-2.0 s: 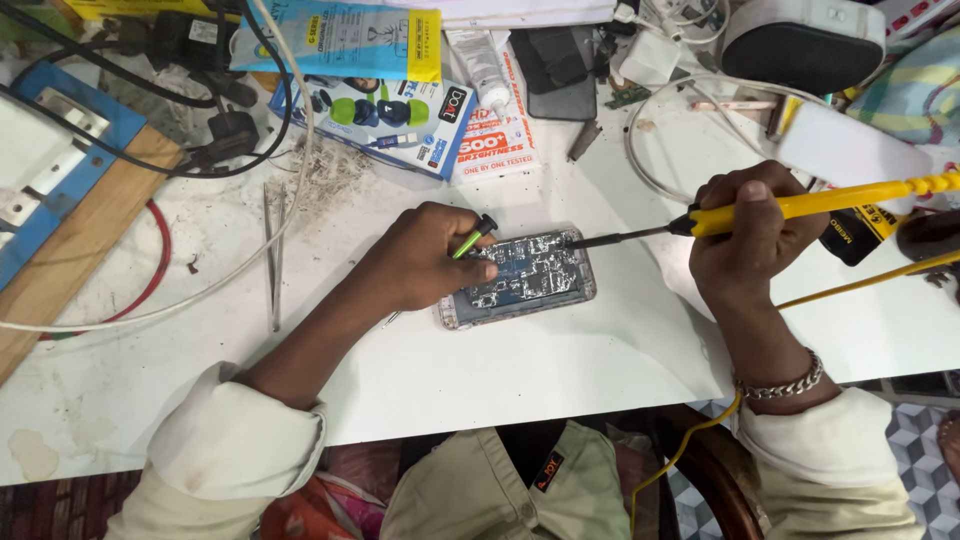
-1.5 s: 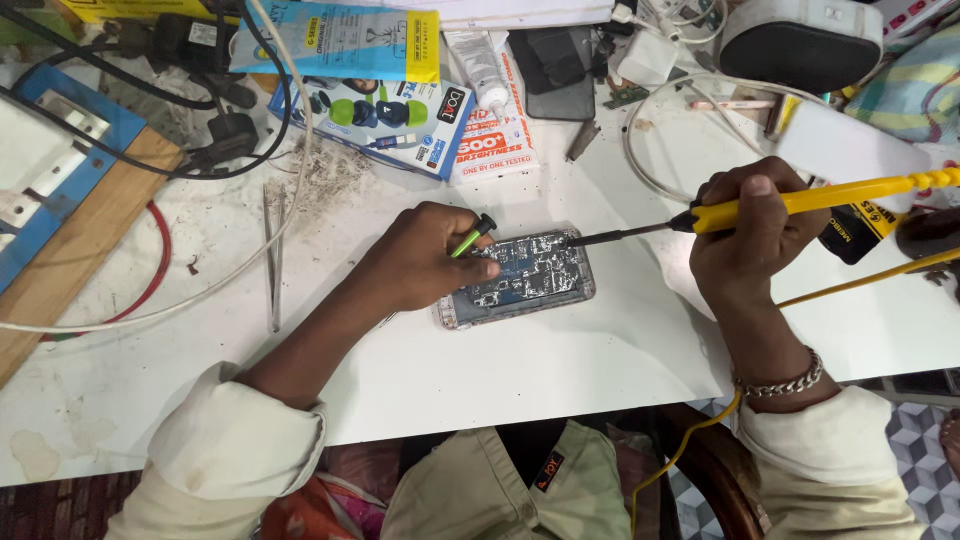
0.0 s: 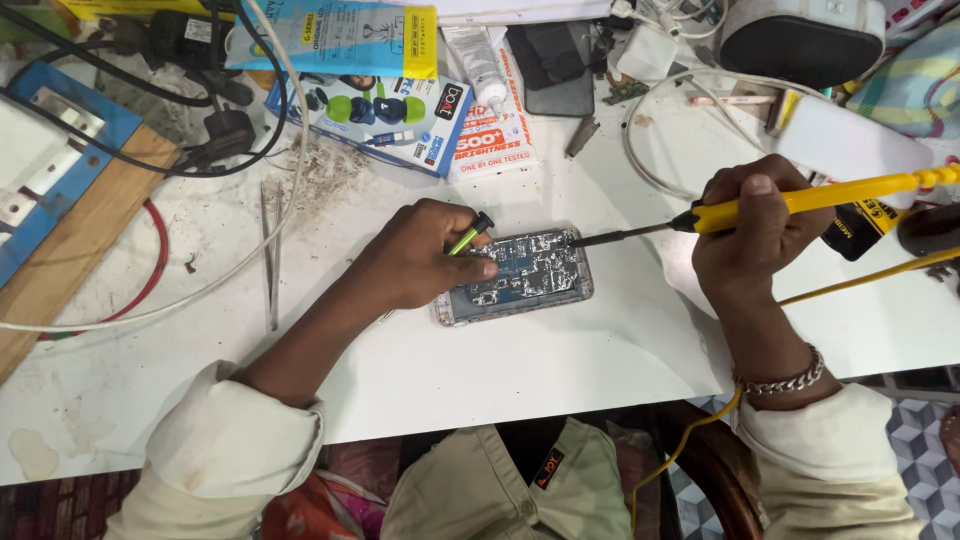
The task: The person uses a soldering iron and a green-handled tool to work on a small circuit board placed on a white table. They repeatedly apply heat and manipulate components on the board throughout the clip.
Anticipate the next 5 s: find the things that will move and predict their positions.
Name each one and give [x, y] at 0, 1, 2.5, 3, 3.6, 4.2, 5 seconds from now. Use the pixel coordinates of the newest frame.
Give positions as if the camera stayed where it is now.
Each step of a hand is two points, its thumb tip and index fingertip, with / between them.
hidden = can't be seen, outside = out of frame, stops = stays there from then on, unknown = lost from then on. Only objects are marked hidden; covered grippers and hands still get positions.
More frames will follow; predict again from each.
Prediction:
right hand: [758, 177]/[738, 213] [771, 167]/[729, 207] [755, 167]/[713, 209] [745, 168]/[708, 207] [745, 168]/[704, 208] [752, 169]/[711, 207] [744, 162]/[710, 201]

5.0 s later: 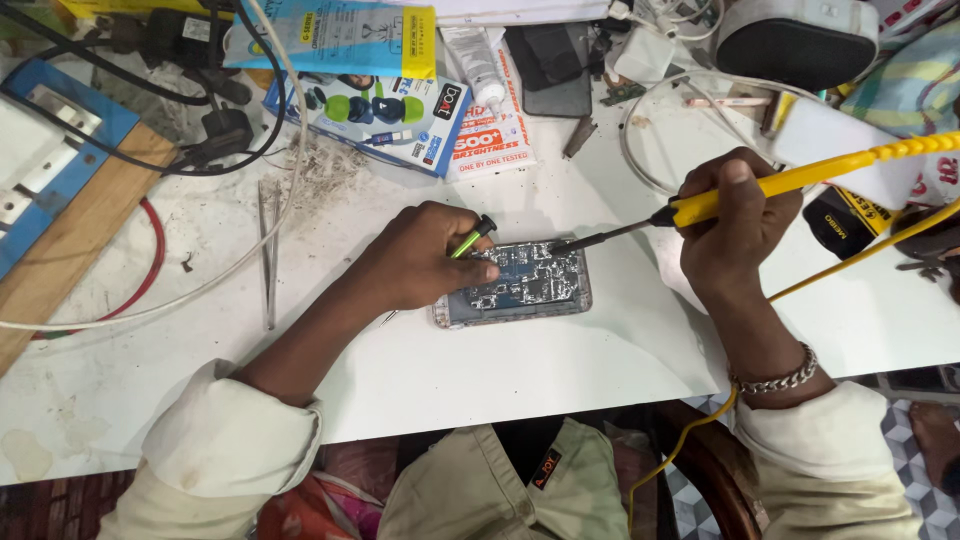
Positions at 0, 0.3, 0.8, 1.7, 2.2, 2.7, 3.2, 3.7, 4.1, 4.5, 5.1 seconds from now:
yellow soldering iron: [762, 189] [753, 185] [734, 166] [706, 138] [714, 144] [718, 152] [714, 156] [721, 152] [714, 157] stops
green and black screwdriver: [466, 243] [464, 239] [463, 233] [456, 225] [451, 219] stops
small blue circuit board: [521, 276] [520, 272] [520, 264] [511, 243] [509, 234] stops
left hand: [492, 278]/[475, 260] [495, 270]/[487, 244] [495, 259]/[481, 241] [491, 241]/[478, 221] [488, 232]/[477, 214] stops
right hand: [739, 162]/[706, 201] [734, 160]/[696, 194] [729, 138]/[695, 174] [714, 105]/[682, 141] [724, 108]/[692, 138] [713, 120]/[689, 162] [702, 133]/[683, 169] [709, 123]/[689, 163] [703, 132]/[685, 169] stops

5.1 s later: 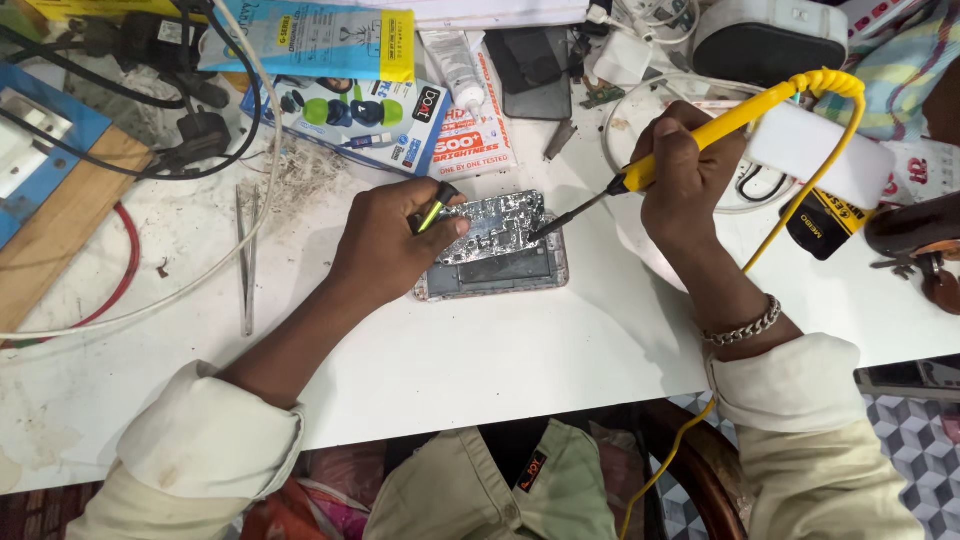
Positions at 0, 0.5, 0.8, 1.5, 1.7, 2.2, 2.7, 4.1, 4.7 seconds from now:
yellow soldering iron: [686, 148] [679, 149] [691, 141] [689, 143] [699, 140] [717, 139] [716, 143] [689, 153] [689, 153]
green and black screwdriver: [429, 218] [429, 216] [428, 216] [432, 214] [431, 215] [427, 215] [430, 219] [445, 246] [457, 261]
small blue circuit board: [489, 228] [489, 226] [490, 226] [491, 226] [491, 226] [489, 234] [491, 245] [496, 259] [498, 257]
left hand: [466, 226]/[454, 212] [464, 226]/[452, 211] [467, 224]/[456, 210] [466, 223]/[454, 208] [469, 222]/[456, 208] [461, 220]/[456, 213] [463, 228]/[458, 221] [493, 272]/[466, 223] [485, 304]/[479, 236]
right hand: [670, 123]/[660, 157] [662, 124]/[649, 165] [682, 113]/[662, 152] [679, 118]/[665, 153] [697, 113]/[679, 136] [717, 107]/[696, 137] [719, 109]/[708, 125] [677, 123]/[660, 164] [674, 122]/[657, 164]

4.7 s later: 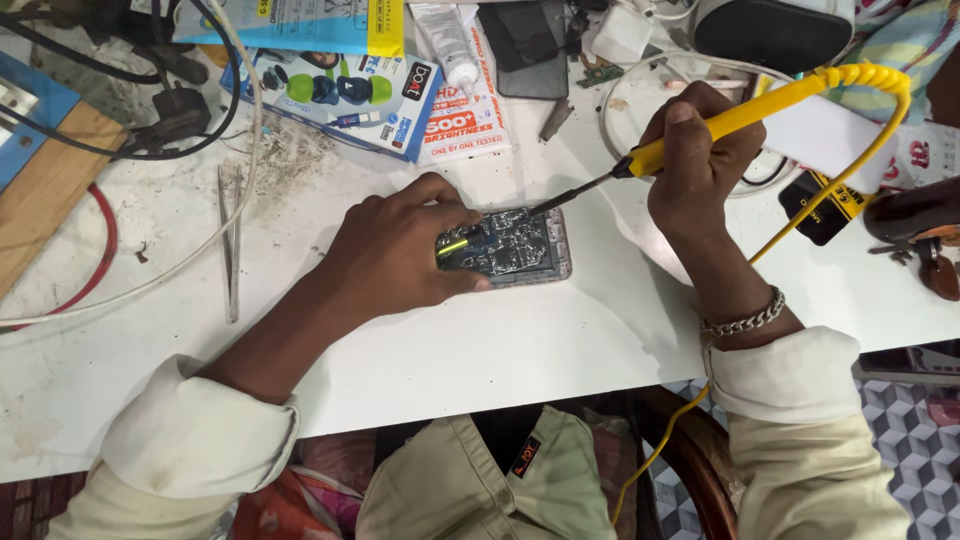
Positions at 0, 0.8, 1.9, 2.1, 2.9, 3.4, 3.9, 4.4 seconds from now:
yellow soldering iron: [696, 137] [695, 141] [696, 146] [695, 147] [706, 140] [701, 145] [698, 156] [693, 161]
green and black screwdriver: [450, 247] [449, 247] [444, 239] [443, 237] [437, 229] [434, 220] [344, 172] [396, 181]
left hand: [480, 293]/[473, 222] [476, 290]/[476, 215] [484, 254]/[470, 212] [480, 248]/[466, 217] [471, 239]/[452, 217] [468, 221]/[456, 204] [351, 180]/[397, 122] [389, 158]/[422, 160]
right hand: [683, 104]/[661, 147] [680, 111]/[659, 150] [685, 114]/[671, 156] [683, 115]/[663, 158] [685, 111]/[673, 152] [684, 119]/[662, 158] [680, 130]/[664, 170] [676, 136]/[666, 172]

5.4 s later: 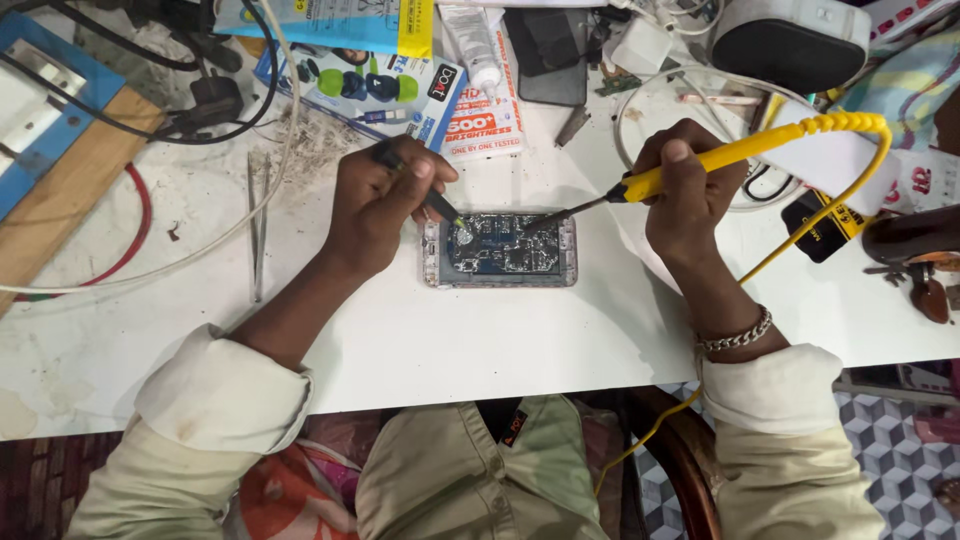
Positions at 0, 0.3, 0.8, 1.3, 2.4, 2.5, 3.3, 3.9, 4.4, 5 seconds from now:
green and black screwdriver: [423, 189] [438, 197] [435, 189] [452, 195] [378, 183] [395, 187] [416, 196] [417, 202] [424, 202] [415, 201]
left hand: [426, 163]/[445, 184] [451, 187]/[461, 196] [446, 181]/[454, 189] [463, 193]/[467, 197] [391, 149]/[374, 194] [411, 153]/[392, 196] [436, 169]/[409, 205] [430, 166]/[420, 206] [440, 170]/[425, 208] [420, 165]/[424, 194]
right hand: [678, 143]/[663, 177] [662, 151]/[651, 180] [654, 151]/[642, 179] [656, 147]/[638, 175] [667, 152]/[656, 185] [667, 153]/[656, 186] [673, 146]/[659, 180] [674, 152]/[667, 186] stops

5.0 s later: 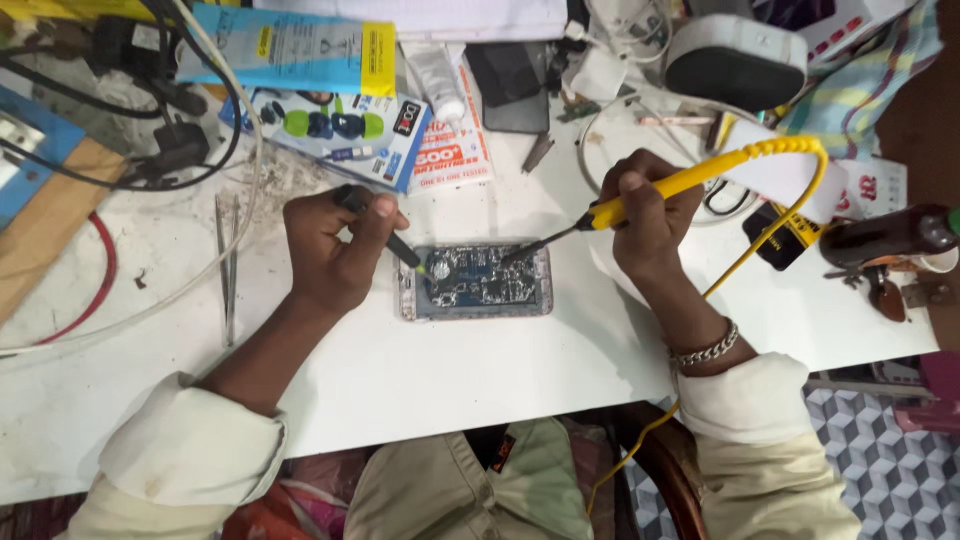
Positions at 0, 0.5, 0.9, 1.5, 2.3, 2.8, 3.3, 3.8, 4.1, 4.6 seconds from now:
green and black screwdriver: [387, 235] [377, 211] [377, 215] [390, 226] [393, 232] [393, 236] [416, 237] [420, 242] stops
left hand: [390, 201]/[396, 227] [386, 182]/[397, 202] [384, 190]/[391, 201] [401, 202]/[398, 225] [407, 205]/[391, 241] [407, 210]/[379, 248] [439, 241]/[432, 238] [448, 247]/[434, 246] [450, 250]/[431, 249] [443, 245]/[441, 244]
right hand: [630, 177]/[631, 206] [633, 178]/[638, 209] [634, 179]/[637, 207] [635, 179]/[636, 205] [635, 178]/[637, 205] [653, 173]/[652, 201] stops

